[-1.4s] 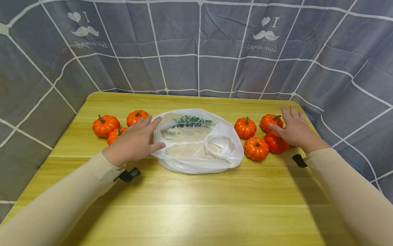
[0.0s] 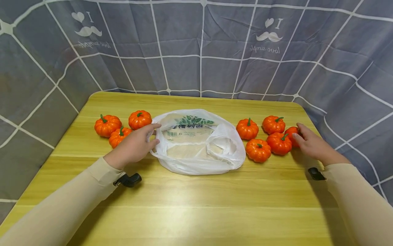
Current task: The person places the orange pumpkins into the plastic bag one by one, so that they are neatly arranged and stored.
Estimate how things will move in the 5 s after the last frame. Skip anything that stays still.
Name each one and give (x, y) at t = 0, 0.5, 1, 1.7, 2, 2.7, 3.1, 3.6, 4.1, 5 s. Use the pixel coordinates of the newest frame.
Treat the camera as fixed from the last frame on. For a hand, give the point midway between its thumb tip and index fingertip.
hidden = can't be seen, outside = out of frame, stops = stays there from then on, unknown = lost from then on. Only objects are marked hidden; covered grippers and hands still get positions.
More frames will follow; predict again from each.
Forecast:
small orange pumpkin: (294, 136) (294, 136) (299, 126) (242, 116) (213, 124) (191, 128) (188, 128) (183, 135) (183, 137) (177, 135)
right hand: (294, 128) (292, 133) (296, 122) (239, 114) (208, 122) (186, 126) (182, 127) (178, 133) stops

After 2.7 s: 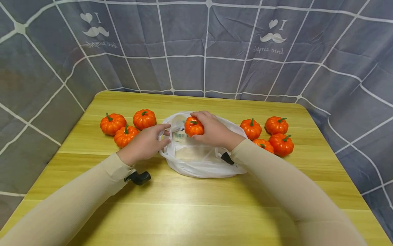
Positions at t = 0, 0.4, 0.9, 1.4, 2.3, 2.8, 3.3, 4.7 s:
small orange pumpkin: (195, 127) (191, 127) (187, 134) (186, 136) stops
right hand: (189, 126) (186, 126) (182, 132) (183, 134) (183, 133) (206, 125) (245, 130) (251, 140)

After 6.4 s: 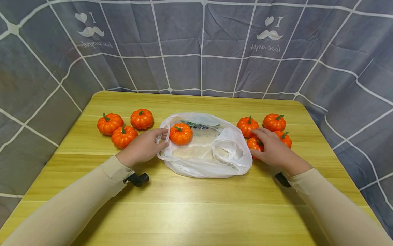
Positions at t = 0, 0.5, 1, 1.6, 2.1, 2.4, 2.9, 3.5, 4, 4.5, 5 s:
small orange pumpkin: (256, 147) (257, 147) (256, 147) (256, 147) (256, 148) (255, 148) (255, 148) (255, 147) (254, 147) (254, 145) (258, 135)

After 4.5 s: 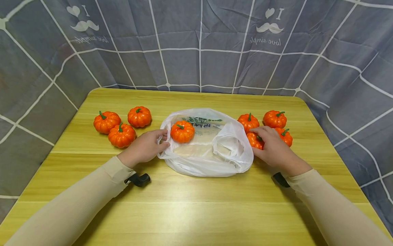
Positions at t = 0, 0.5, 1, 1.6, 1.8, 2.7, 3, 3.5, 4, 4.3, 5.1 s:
small orange pumpkin: (255, 142) (260, 132) (222, 132) (210, 129) (209, 129) (206, 130) (207, 131) stops
right hand: (247, 140) (251, 129) (212, 132) (201, 130) (200, 129) (197, 129) (202, 131) (213, 133) (216, 127) (225, 121) (228, 123)

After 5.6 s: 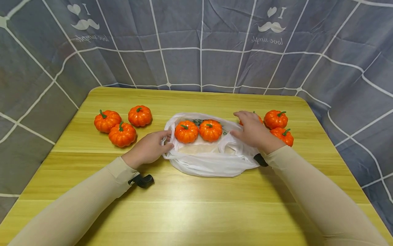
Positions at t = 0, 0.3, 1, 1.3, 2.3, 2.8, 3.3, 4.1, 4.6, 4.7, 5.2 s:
right hand: (231, 122) (235, 118) (238, 120) (239, 120) (243, 120) (245, 120) stops

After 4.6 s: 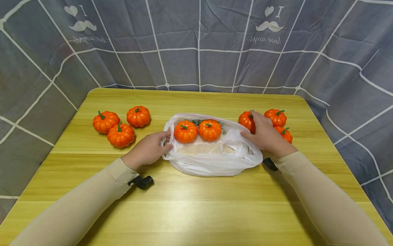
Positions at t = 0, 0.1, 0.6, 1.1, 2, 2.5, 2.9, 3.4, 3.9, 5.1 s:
small orange pumpkin: (248, 122) (248, 122) (247, 122) (247, 122) (247, 120) (245, 118) (249, 102) (214, 127) (219, 131) (226, 130)

